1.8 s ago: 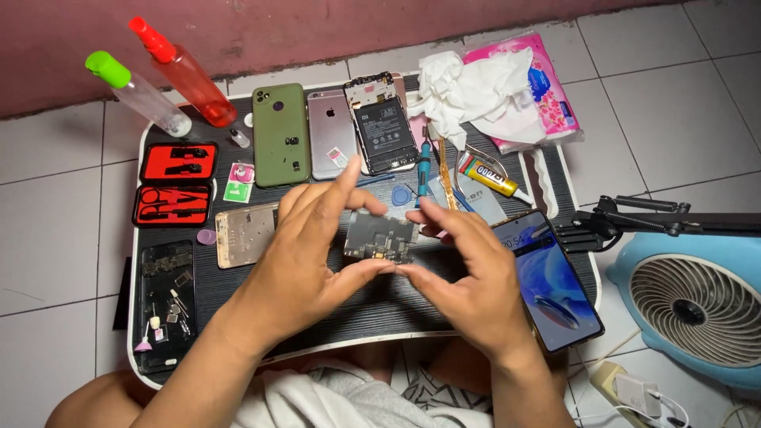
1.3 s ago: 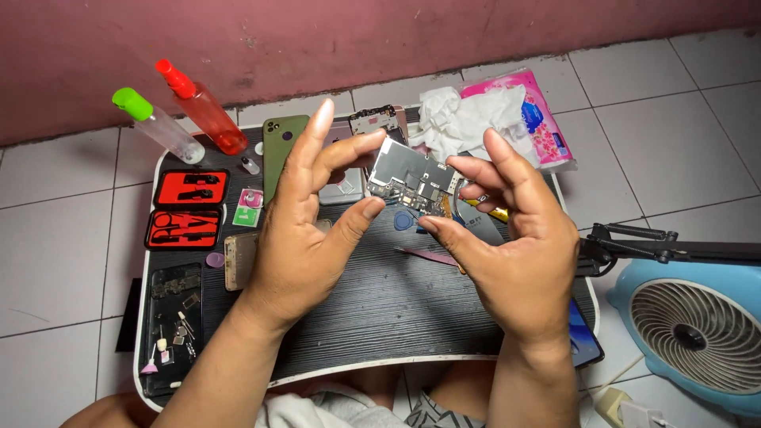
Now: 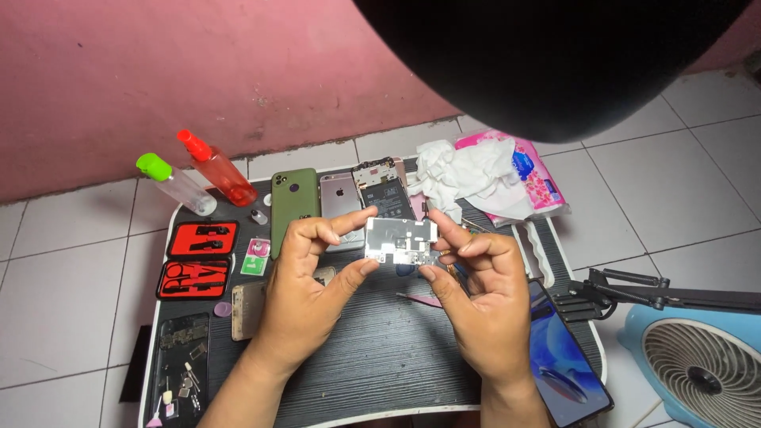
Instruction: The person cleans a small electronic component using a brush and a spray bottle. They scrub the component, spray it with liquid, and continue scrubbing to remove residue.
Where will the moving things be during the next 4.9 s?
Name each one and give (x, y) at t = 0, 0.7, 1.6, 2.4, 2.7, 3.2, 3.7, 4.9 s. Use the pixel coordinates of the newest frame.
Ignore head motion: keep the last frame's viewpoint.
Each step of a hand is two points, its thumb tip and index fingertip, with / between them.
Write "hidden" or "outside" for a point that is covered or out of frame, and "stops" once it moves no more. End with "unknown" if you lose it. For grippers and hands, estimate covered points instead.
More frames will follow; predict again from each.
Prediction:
small phone circuit board: (402, 241) (402, 245) (380, 303) (386, 354) (381, 355) (372, 357) stops
orange toothbrush: (448, 255) (448, 255) (448, 255) (448, 255) (448, 255) (448, 255) (445, 249) (471, 275)
clear spray bottle with green cap: (178, 185) (178, 185) (178, 185) (178, 185) (178, 185) (178, 185) (178, 185) (104, 184)
left hand: (370, 261)/(337, 246) (369, 264)/(338, 249) (350, 316)/(344, 301) (338, 390)/(333, 351) (347, 390)/(340, 347) (331, 384)/(335, 381) (287, 377)/(314, 379) (104, 174)/(65, 150)
right hand: (429, 270)/(466, 261) (429, 273)/(457, 254) (389, 340)/(415, 304) (362, 394)/(404, 342) (384, 395)/(404, 317) (459, 258)/(465, 279) (449, 270)/(456, 264) (493, 330)/(493, 315)

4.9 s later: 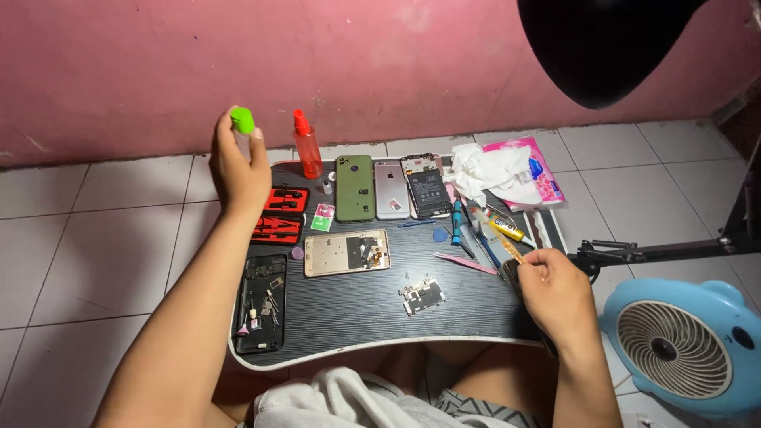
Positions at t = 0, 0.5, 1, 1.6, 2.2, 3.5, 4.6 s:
small phone circuit board: (421, 295) (421, 295) (421, 295) (421, 295) (421, 295) (434, 279) (432, 287)
orange toothbrush: (504, 241) (401, 307) (389, 320) (448, 276) (441, 262) (453, 305) (447, 315)
clear spray bottle with green cap: (245, 140) (360, 279) (360, 298) (252, 194) (282, 152) (288, 154) (288, 154)
left hand: (253, 131)/(232, 111) (368, 292)/(375, 263) (371, 311)/(372, 288) (241, 177)/(242, 155) (280, 144)/(259, 116) (436, 291)/(431, 268) (420, 310)/(426, 278)
right hand: (525, 273)/(523, 266) (430, 344)/(416, 330) (415, 347)/(401, 335) (463, 312)/(466, 328) (445, 305)/(460, 304) (473, 345)/(470, 313) (468, 353)/(463, 325)

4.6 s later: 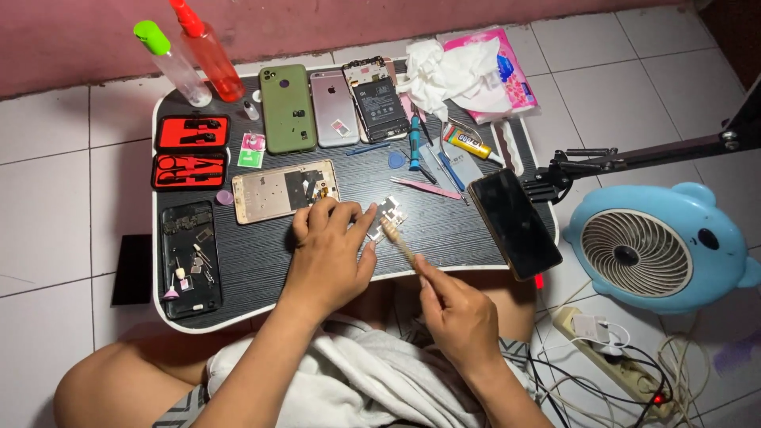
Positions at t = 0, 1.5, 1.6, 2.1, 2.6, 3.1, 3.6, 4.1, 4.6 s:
orange toothbrush: (404, 247) (410, 245) (420, 234) (419, 224) (405, 262) (463, 185) (424, 149) (432, 169) (432, 169)
right hand: (427, 285)/(419, 257) (436, 278)/(427, 254) (443, 268)/(437, 245) (443, 255)/(433, 233) (427, 300)/(418, 270) (483, 232)/(478, 206) (442, 161)/(447, 158) (463, 183)/(480, 182) (477, 193)/(472, 198)

